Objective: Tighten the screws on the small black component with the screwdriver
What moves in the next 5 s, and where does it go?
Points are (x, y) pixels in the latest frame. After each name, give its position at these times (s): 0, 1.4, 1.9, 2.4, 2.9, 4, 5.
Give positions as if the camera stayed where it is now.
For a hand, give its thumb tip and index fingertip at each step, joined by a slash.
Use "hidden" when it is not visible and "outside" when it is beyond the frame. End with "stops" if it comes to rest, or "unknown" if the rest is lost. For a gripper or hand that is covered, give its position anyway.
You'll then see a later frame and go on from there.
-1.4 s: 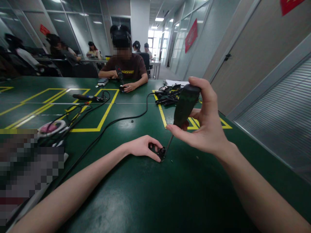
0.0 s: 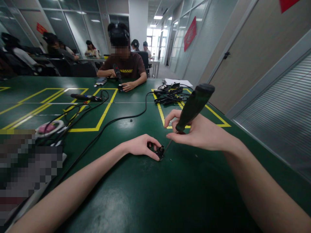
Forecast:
black and green screwdriver: (187, 117) (183, 116) (184, 116) (182, 116) (178, 115) (182, 116) (181, 117)

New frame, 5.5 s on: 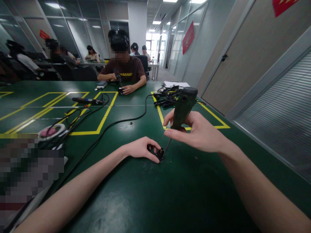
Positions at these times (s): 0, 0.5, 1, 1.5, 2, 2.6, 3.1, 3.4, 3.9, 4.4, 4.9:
black and green screwdriver: (179, 119) (180, 120) (180, 120) (181, 120) (182, 119) (183, 119) (185, 121) (185, 120) (181, 119) stops
right hand: (162, 133)/(164, 129) (165, 135)/(163, 124) (164, 137)/(168, 129) (170, 134)/(170, 130) (166, 133)/(169, 129) (165, 130)/(172, 129) (162, 134)/(176, 132) (165, 130)/(173, 130) (161, 125)/(168, 128) (162, 122)/(167, 126) (161, 125)/(167, 128)

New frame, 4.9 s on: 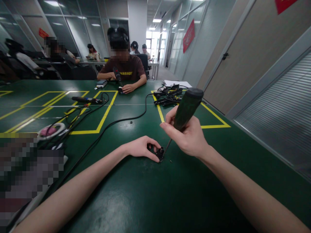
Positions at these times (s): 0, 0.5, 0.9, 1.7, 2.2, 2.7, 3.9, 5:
right hand: (161, 124)/(167, 127) (160, 129)/(167, 131) (163, 126)/(174, 132) (164, 136)/(183, 140) (166, 137)/(183, 140) (165, 137)/(183, 140) (166, 137)/(181, 140) (166, 137)/(180, 140)

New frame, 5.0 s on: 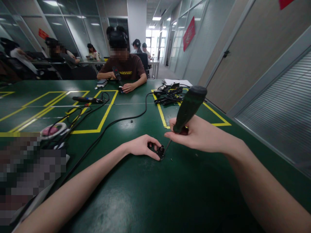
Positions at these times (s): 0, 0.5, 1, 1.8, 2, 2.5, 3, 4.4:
left hand: (161, 162)/(162, 154) (161, 162)/(162, 153) (161, 162)/(162, 154) (161, 163)/(162, 154) (161, 162)/(162, 154) (160, 161)/(162, 153) (159, 158)/(162, 154) (159, 157)/(162, 152)
right hand: (166, 136)/(180, 138) (167, 136)/(181, 137) (164, 136)/(181, 137) (164, 127)/(182, 131) (163, 129)/(181, 130) (162, 129)/(179, 130) (163, 129)/(179, 131) (163, 129)/(173, 131)

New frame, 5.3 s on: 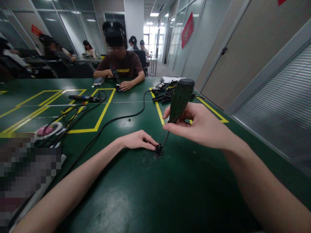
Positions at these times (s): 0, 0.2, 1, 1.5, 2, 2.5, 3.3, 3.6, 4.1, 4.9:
right hand: (163, 127)/(164, 123) (164, 127)/(167, 122) (160, 127)/(167, 124) (163, 126)/(168, 121) (163, 126)/(165, 123) (164, 126)/(169, 125) (160, 127)/(171, 123) (161, 126)/(169, 125) stops

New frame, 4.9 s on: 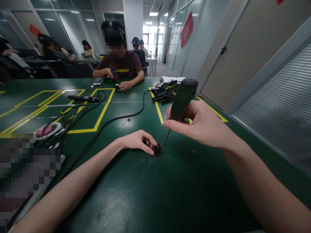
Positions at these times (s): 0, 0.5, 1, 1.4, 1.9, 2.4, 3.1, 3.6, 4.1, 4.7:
right hand: (161, 125)/(168, 123) (166, 124)/(170, 122) (167, 123)/(168, 120) (162, 124)/(170, 124) (167, 126)/(167, 122) (160, 124)/(169, 125) (161, 125)/(167, 125) (167, 127)/(168, 123) (160, 124)/(169, 126) (163, 125)/(168, 123)

